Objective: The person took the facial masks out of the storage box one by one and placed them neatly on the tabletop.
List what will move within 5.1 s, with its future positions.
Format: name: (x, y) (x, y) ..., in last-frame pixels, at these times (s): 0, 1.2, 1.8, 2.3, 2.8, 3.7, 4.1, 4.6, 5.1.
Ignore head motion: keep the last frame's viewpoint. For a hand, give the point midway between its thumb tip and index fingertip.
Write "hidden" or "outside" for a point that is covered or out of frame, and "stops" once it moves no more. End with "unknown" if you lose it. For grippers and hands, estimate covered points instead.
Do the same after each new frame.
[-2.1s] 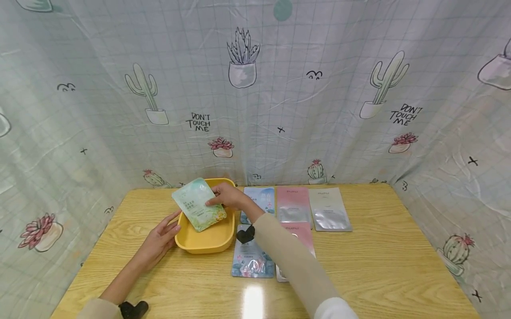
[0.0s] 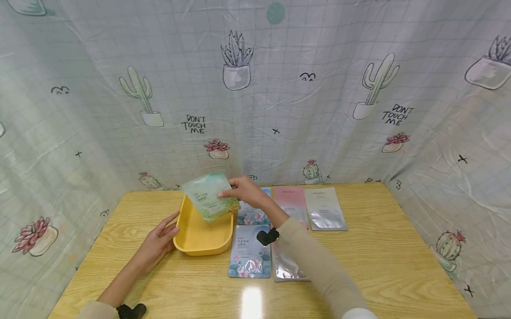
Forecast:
green facial mask packet: (211, 197) (235, 191) (254, 192) (274, 195) (295, 199) (327, 223) (335, 244) (335, 254) (336, 254)
right hand: (215, 195) (241, 191) (260, 192) (280, 197) (300, 200) (331, 223) (338, 238) (342, 246) (345, 243)

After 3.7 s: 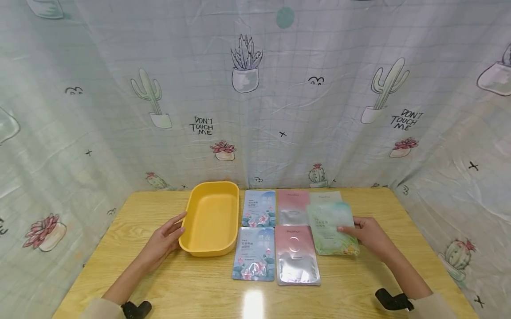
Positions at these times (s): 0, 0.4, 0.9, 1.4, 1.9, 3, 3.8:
green facial mask packet: (333, 228) (340, 249) (340, 258) stops
right hand: (337, 228) (344, 243) (348, 251) (351, 248) (352, 248) (357, 246) (358, 260)

